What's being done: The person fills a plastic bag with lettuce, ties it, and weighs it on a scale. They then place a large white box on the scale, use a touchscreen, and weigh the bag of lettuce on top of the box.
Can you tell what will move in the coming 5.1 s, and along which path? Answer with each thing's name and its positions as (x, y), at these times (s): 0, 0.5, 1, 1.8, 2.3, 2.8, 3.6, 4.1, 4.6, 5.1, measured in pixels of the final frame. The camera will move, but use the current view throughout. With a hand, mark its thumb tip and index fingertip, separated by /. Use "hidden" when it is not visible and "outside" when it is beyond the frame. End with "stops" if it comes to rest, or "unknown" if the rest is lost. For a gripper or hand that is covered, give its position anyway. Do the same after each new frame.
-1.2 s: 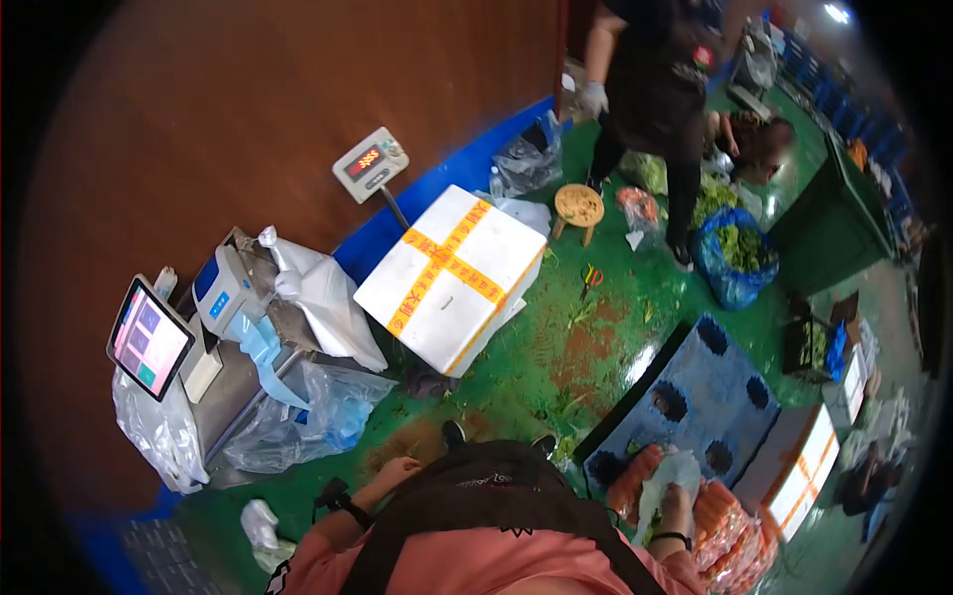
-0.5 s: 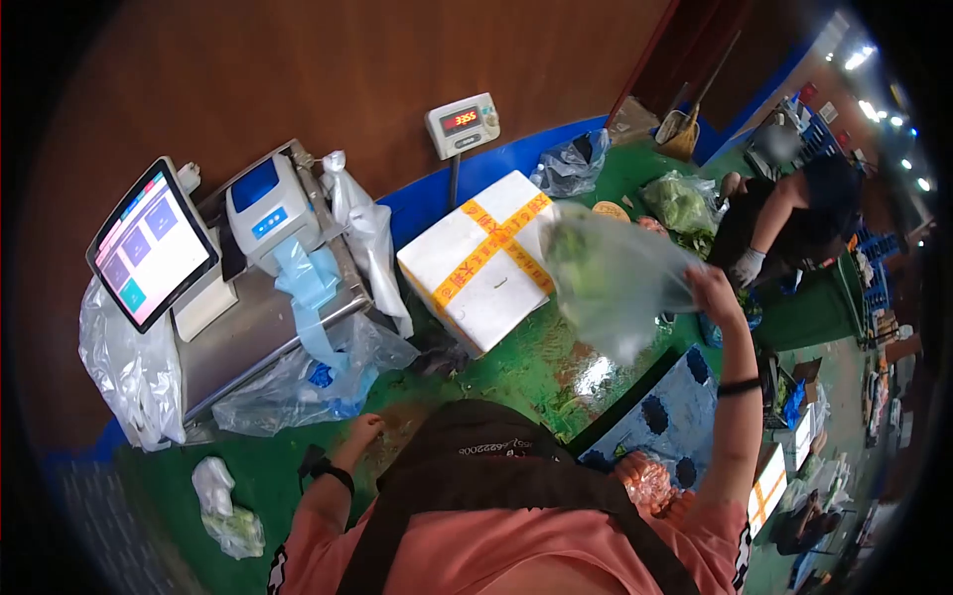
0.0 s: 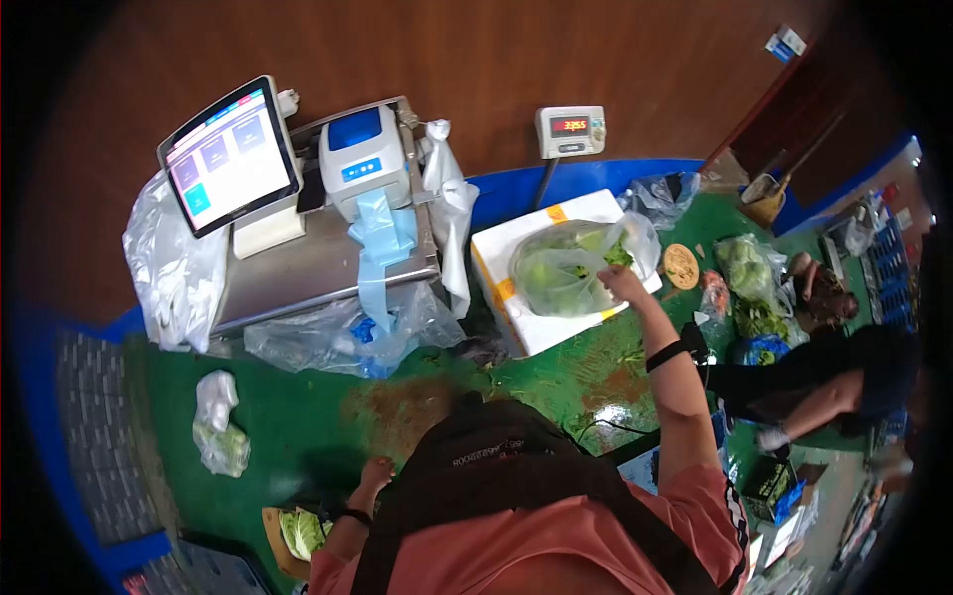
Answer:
left hand: (394, 461)/(393, 460) (423, 471)/(424, 468) (423, 437)/(421, 432) (341, 380)/(360, 372) (353, 387)/(370, 382) (365, 379)/(369, 389) (472, 422)/(459, 431) (494, 417)/(483, 420) (555, 354)/(547, 341) (600, 280)/(595, 289)
right hand: (598, 272)/(603, 278) (595, 292)/(610, 277) (613, 308)/(638, 291) (511, 424)/(523, 424) (517, 450)/(529, 456) (534, 462)/(542, 472) (579, 461)/(582, 471) (595, 474)/(594, 492) (614, 439)/(621, 442) (606, 296)/(603, 290)

